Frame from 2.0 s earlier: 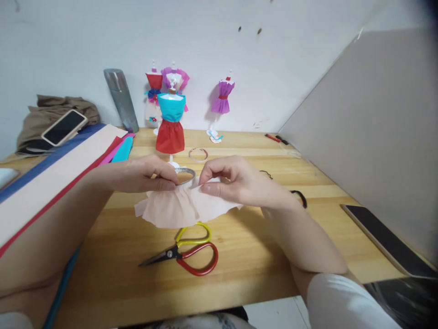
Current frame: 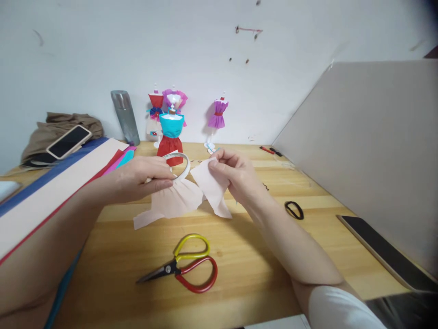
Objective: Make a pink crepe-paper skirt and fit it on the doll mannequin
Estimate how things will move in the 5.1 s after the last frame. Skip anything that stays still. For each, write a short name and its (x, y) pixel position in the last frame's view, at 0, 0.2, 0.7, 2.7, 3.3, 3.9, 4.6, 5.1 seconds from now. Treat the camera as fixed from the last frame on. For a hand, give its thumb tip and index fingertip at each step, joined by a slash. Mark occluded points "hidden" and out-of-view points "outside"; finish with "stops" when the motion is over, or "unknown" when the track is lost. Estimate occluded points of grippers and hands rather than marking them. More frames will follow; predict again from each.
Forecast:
white double-sided tape roll: (176, 166) (176, 166) (171, 163) (188, 191) (194, 186) (188, 185) (188, 205) (188, 205)
pleated pink crepe-paper skirt: (177, 198) (178, 197) (173, 194) (183, 209) (190, 201) (166, 204) (184, 228) (183, 229)
pink crepe-paper strip: (213, 187) (213, 187) (206, 226) (239, 278) (239, 278) (239, 291) (234, 283) (223, 269)
left hand: (174, 180)/(171, 189) (176, 182)/(171, 189) (174, 174)/(160, 186) unknown
right hand: (207, 163)/(213, 164) (207, 164)/(212, 166) (191, 213)/(194, 211) (202, 189)/(195, 191) (209, 186)/(210, 188) (226, 212)/(218, 211) (234, 215)/(235, 213) (219, 207)/(221, 203)

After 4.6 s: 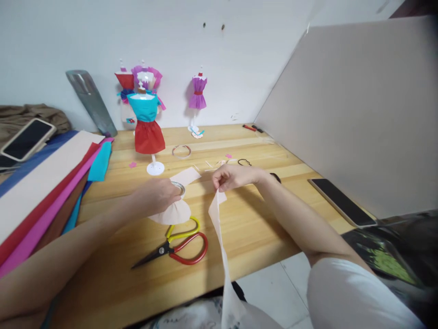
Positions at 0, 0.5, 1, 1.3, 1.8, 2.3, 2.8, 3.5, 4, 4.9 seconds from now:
pleated pink crepe-paper skirt: (171, 213) (171, 214) (168, 212) (167, 211) (159, 210) (159, 210) (159, 210) (159, 210) (159, 210) (167, 215)
pink crepe-paper strip: (223, 251) (213, 241) (217, 254) (217, 255) (212, 233) (180, 180) (172, 178) (175, 177) (205, 160) (219, 192)
left hand: (177, 195)/(171, 201) (179, 199)/(172, 203) (178, 201)/(169, 200) (175, 195)/(166, 198) (177, 178)/(173, 189) (181, 177)/(179, 164) (172, 174)/(169, 171) (175, 171)/(176, 173) (168, 174)/(167, 178) (177, 201)/(166, 205)
right hand: (219, 193)/(220, 192) (205, 189)/(206, 184) (205, 195)/(205, 193) (206, 194)/(206, 193) (206, 187)/(208, 182) (177, 160)/(176, 158) (185, 150)/(184, 149) (178, 154)/(172, 148) (237, 116)/(237, 107) (201, 178)/(199, 181)

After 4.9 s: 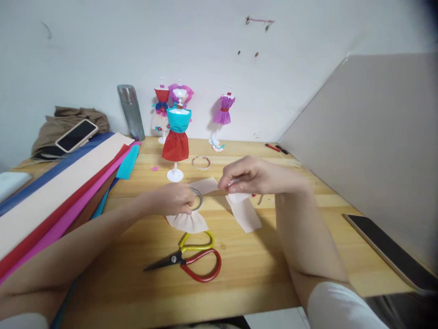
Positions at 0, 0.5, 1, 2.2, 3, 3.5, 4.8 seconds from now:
white double-sided tape roll: (190, 198) (191, 197) (196, 197) (196, 197) (196, 197) (193, 197) (194, 178)
pleated pink crepe-paper skirt: (185, 221) (185, 220) (184, 216) (184, 216) (184, 216) (187, 220) (184, 204)
pink crepe-paper strip: (243, 208) (241, 209) (230, 207) (197, 202) (218, 178) (226, 168) (225, 192)
right hand: (227, 190)/(223, 193) (224, 193)/(216, 195) (207, 186)/(200, 185) (202, 161)/(189, 163) (212, 156)/(219, 159) (222, 147)/(229, 152) (213, 182)/(219, 184)

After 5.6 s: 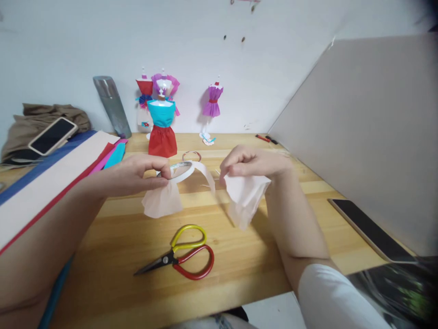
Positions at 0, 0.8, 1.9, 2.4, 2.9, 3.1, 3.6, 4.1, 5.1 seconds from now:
white double-sided tape roll: (177, 172) (167, 163) (102, 137) (144, 157) (149, 153) (157, 157) (160, 155) (157, 149) (166, 158)
pleated pink crepe-paper skirt: (162, 199) (148, 187) (86, 185) (121, 198) (129, 196) (143, 194) (160, 192) (164, 187) (157, 196)
pink crepe-paper strip: (244, 196) (194, 213) (194, 213) (184, 214) (213, 170) (214, 168) (213, 177) (214, 181) (212, 186)
pink crepe-paper strip: (205, 174) (181, 166) (103, 228) (74, 243) stops
left hand: (169, 181)/(163, 184) (156, 169)/(151, 174) (98, 154)/(95, 158) (131, 170)/(130, 178) (136, 168)/(134, 177) (145, 170)/(141, 176) (157, 170)/(152, 178) (156, 166)/(151, 175) (161, 170)/(155, 177)
right hand: (224, 177)/(231, 185) (190, 157)/(188, 158) (131, 204)/(116, 192) (168, 197)/(167, 199) (201, 156)/(194, 144) (205, 156)/(204, 150) (203, 158)/(198, 140) (207, 155)/(211, 151) (209, 158)/(207, 151)

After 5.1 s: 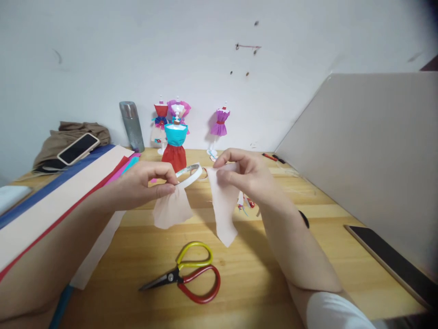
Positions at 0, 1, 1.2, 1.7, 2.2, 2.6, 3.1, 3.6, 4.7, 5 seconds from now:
white double-sided tape roll: (185, 176) (185, 183) (183, 183) (178, 174) (176, 175) (177, 175) (172, 168) (178, 175) stops
pleated pink crepe-paper skirt: (172, 208) (166, 201) (161, 204) (165, 203) (171, 208) (172, 209) (172, 197) (179, 205) stops
pink crepe-paper strip: (223, 203) (250, 238) (248, 235) (234, 215) (202, 237) (201, 236) (211, 235) stops
left hand: (175, 185)/(169, 191) (169, 188)/(168, 196) (165, 186)/(162, 194) (170, 183)/(166, 187) (173, 186)/(165, 194) (174, 186)/(165, 194) (171, 183)/(171, 190) (175, 189)/(175, 198) (176, 188)/(170, 195) (176, 187)/(169, 195)
right hand: (219, 177)/(217, 170) (207, 176)/(203, 177) (206, 178)/(200, 179) (223, 168)/(210, 165) (193, 195)/(193, 191) (191, 191)/(191, 193) (193, 191)/(193, 193) (196, 192)/(198, 197) (195, 190)/(198, 194) (195, 190)/(196, 194)

